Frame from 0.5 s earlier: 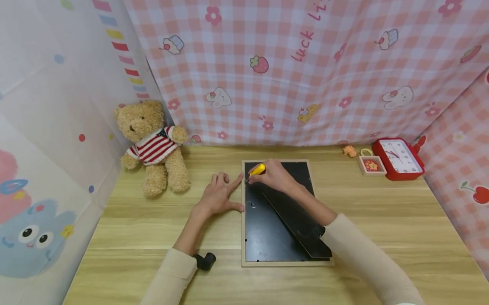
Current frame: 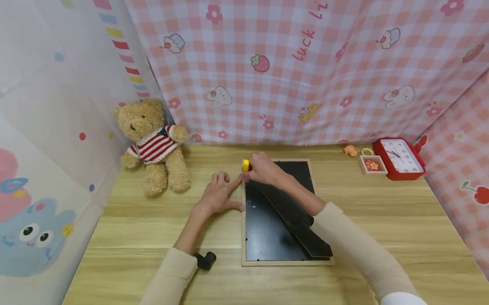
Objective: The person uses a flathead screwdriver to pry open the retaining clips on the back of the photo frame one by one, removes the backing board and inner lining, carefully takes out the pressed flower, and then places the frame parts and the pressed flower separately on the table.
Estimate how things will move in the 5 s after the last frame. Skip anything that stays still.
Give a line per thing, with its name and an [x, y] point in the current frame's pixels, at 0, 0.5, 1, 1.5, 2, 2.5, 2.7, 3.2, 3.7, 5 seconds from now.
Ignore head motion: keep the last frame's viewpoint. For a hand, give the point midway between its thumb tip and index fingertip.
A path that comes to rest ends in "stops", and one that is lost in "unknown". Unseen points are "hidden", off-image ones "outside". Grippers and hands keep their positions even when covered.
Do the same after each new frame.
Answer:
yellow-handled screwdriver: [246, 168] [267, 177] [275, 235] [271, 239] [260, 229] [249, 230] [249, 227] [299, 159] [307, 162] [345, 218]
left hand: [245, 188] [243, 195] [242, 223] [243, 224] [243, 223] [243, 224] [243, 224] [247, 240] [244, 235] [238, 189]
right hand: [244, 175] [256, 181] [264, 232] [260, 236] [249, 230] [244, 233] [244, 231] [291, 161] [299, 163] [340, 222]

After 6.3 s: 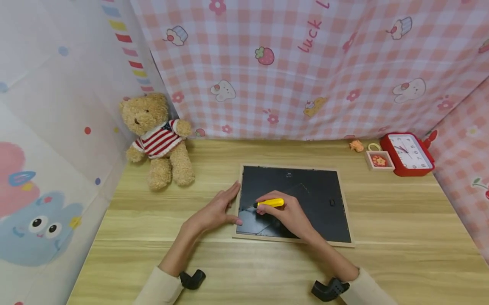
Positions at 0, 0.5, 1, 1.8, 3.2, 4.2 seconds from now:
yellow-handled screwdriver: [265, 203] [261, 204] [251, 202] [257, 205] [252, 198] [262, 174]
right hand: [257, 202] [252, 203] [242, 204] [247, 203] [242, 201] [250, 176]

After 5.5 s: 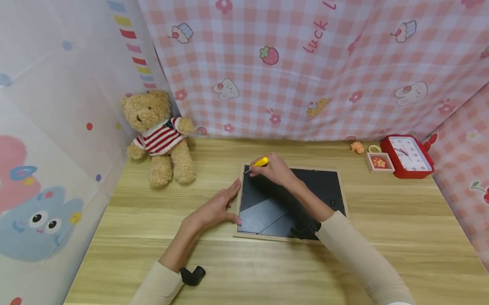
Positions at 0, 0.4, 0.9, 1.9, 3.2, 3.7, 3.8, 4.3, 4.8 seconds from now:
yellow-handled screwdriver: [258, 164] [255, 163] [265, 167] [251, 162] hidden hidden hidden [441, 226] [441, 226]
left hand: [242, 198] [241, 198] [241, 198] [242, 198] [241, 200] [241, 201] [241, 200] [246, 182] [248, 172]

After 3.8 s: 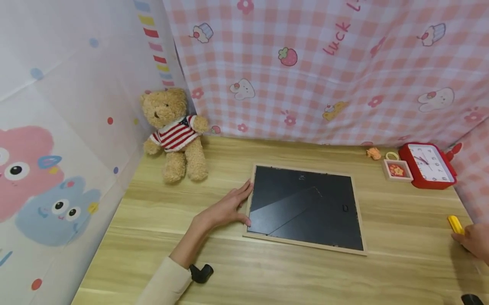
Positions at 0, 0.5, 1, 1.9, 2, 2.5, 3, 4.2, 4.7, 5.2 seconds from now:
wooden photo frame: [304, 208] [304, 208] [301, 213] [298, 221] [297, 221] [294, 218] [290, 218] stops
black backing board with stand: [304, 208] [304, 208] [301, 213] [298, 221] [296, 220] [293, 217] [293, 217] [287, 214] [288, 210] [288, 210]
left hand: [252, 201] [258, 183] [259, 173] [258, 207] [259, 209] [257, 209] [254, 204] [249, 202] stops

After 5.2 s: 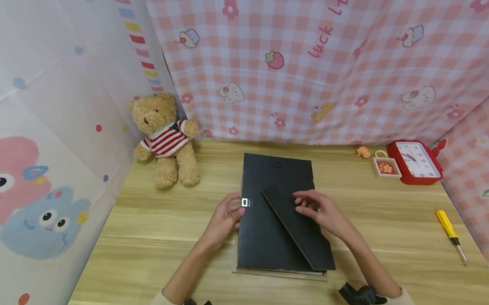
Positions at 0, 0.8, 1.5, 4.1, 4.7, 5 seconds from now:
black backing board with stand: [280, 211] [305, 202] [337, 205] [406, 238] stops
left hand: [244, 201] [263, 197] [293, 195] [351, 228] [252, 204] [242, 203]
right hand: [293, 198] [334, 197] [369, 199] [403, 210] [303, 222] [292, 218]

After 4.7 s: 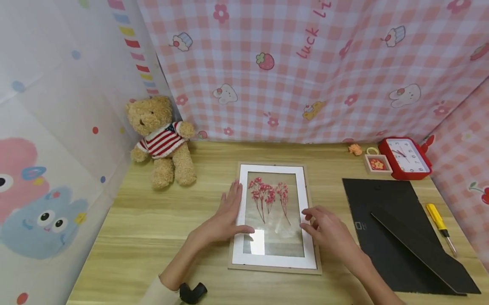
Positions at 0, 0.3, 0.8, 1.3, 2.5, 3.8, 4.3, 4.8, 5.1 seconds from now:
pink pressed flower sprig: [283, 197] [283, 197] [282, 195] [277, 195] [298, 179] [342, 157] stops
left hand: [247, 202] [238, 201] [237, 203] unknown
right hand: [297, 218] [286, 215] [286, 212] [286, 211] [300, 195] [342, 170] [345, 168] [339, 167] [305, 176]

